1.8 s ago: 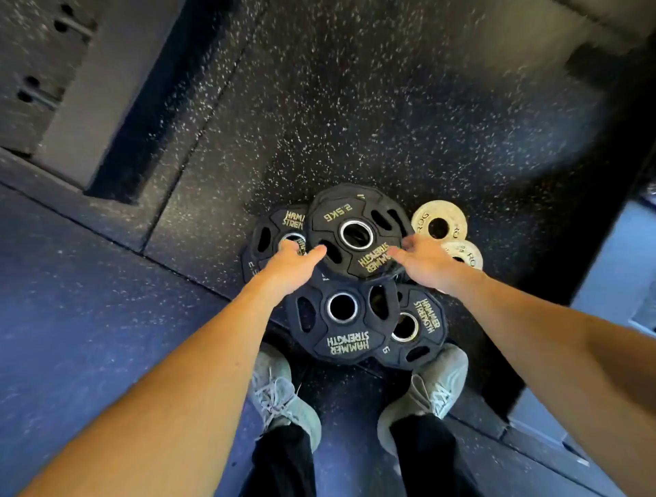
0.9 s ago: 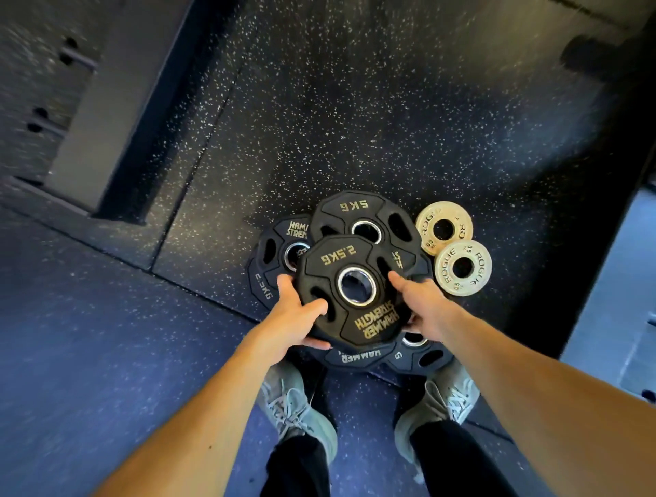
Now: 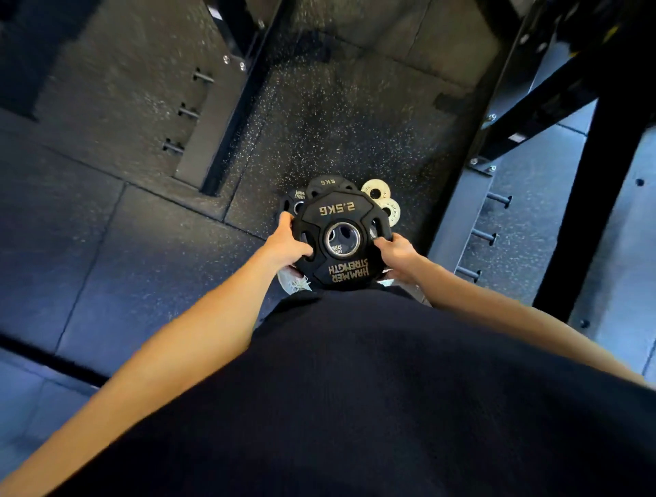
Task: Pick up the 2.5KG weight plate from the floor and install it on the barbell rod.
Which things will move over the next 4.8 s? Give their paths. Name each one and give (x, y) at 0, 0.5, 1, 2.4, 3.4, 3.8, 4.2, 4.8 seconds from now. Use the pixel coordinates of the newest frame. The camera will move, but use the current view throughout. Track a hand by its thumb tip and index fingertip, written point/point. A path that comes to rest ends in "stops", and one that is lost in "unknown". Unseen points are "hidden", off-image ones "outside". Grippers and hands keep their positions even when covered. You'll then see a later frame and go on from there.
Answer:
black 2.5KG weight plate: (342, 239) (370, 272) (421, 391) outside outside outside outside outside
left hand: (311, 251)/(300, 227) (337, 283)/(326, 240) (389, 375)/(403, 345) outside outside outside outside outside
right hand: (375, 239)/(374, 243) (406, 282)/(406, 284) (446, 422)/(437, 419) outside outside outside outside outside

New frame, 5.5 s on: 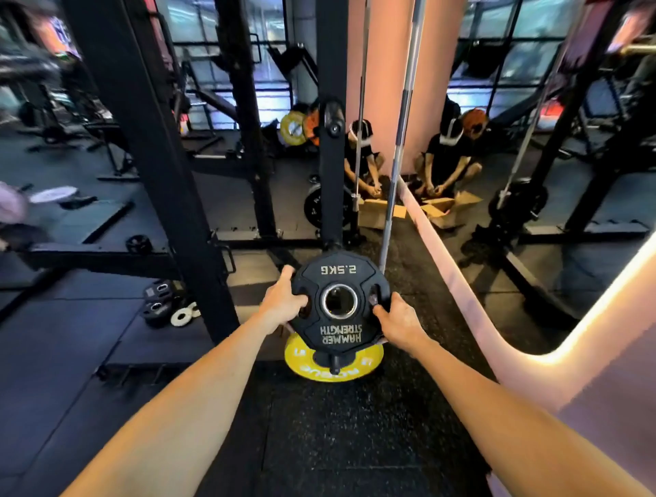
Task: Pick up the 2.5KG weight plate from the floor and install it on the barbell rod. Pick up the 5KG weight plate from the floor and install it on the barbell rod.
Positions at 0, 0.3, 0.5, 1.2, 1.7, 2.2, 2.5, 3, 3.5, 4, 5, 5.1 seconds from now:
black 2.5KG weight plate: (338, 301) (328, 200) (328, 147) (338, 123) (334, 118) (333, 111) (333, 112) (331, 107) hidden hidden hidden hidden
left hand: (302, 293)/(299, 272) (289, 192)/(285, 171) (287, 139)/(285, 113) (305, 118)/(303, 96) (299, 128)/(288, 99) (301, 120)/(289, 98) (307, 115)/(292, 101) (309, 243)/(299, 246) (295, 403)/(282, 415) (194, 455)/(186, 474) outside outside
right hand: (375, 298)/(384, 300) (367, 201)/(374, 198) (370, 147)/(376, 144) (368, 121)/(381, 122) (359, 117)/(371, 116) (357, 112)/(369, 107) (358, 113)/(370, 105) (346, 226)/(350, 226) (345, 359)/(352, 358) (244, 393)/(252, 387) outside/(4, 379) outside

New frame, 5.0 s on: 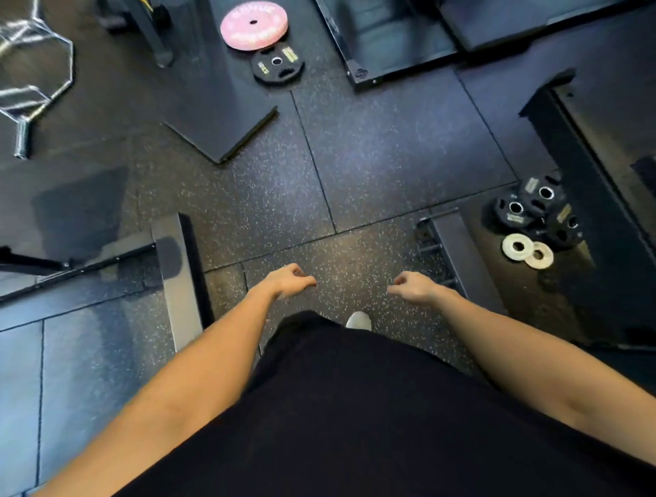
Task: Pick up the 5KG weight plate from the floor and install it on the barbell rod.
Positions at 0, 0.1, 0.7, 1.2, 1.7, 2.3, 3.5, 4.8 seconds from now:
black 5KG weight plate: (569, 222) (569, 222) (569, 222) (569, 222) (569, 222) (569, 222) (569, 222) (579, 195)
left hand: (317, 279)/(304, 277) (311, 252)/(300, 252) (303, 87)/(295, 92) (374, 5)/(367, 8) outside outside outside (598, 178)/(601, 184)
right hand: (385, 284)/(394, 280) (377, 254)/(386, 252) (356, 114)/(364, 121) (410, 51)/(417, 62) (487, 11)/(490, 27) (578, 18)/(570, 35) (636, 172)/(619, 174) (565, 199)/(558, 205)

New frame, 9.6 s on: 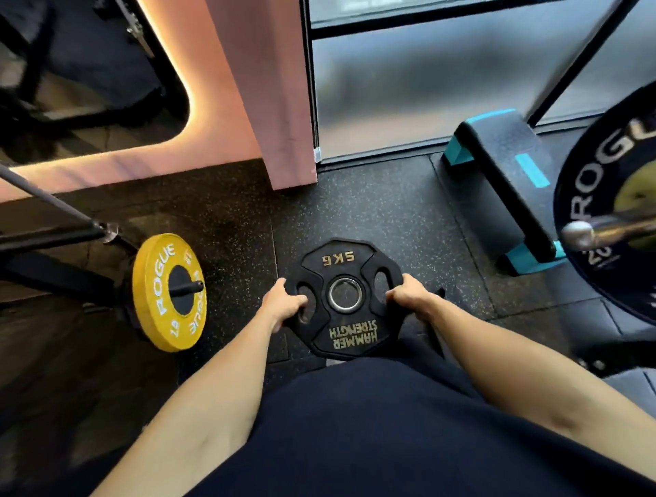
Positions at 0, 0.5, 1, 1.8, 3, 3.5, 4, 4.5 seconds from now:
black 5KG weight plate: (344, 295) (285, 193) (219, 178) (98, 157) (96, 230) (54, 236) (6, 243) outside
left hand: (304, 296)/(286, 281) (265, 256)/(237, 263) (221, 256)/(205, 263) (80, 233)/(59, 234) (95, 265)/(76, 265) (52, 271)/(34, 270) (1, 279)/outside outside
right hand: (386, 294)/(384, 286) (318, 211)/(314, 203) (246, 194)/(232, 191) (111, 173)/(91, 160) (115, 203)/(100, 198) (78, 209)/(53, 195) (38, 215)/(15, 205) (31, 218)/(8, 204)

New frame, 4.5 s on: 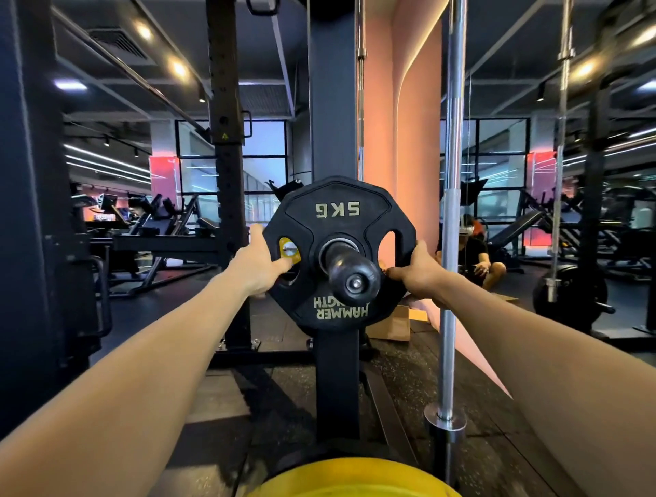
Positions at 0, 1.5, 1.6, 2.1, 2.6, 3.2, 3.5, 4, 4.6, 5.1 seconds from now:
black 5KG weight plate: (339, 255) (339, 116) (339, 116) hidden hidden hidden hidden hidden hidden hidden

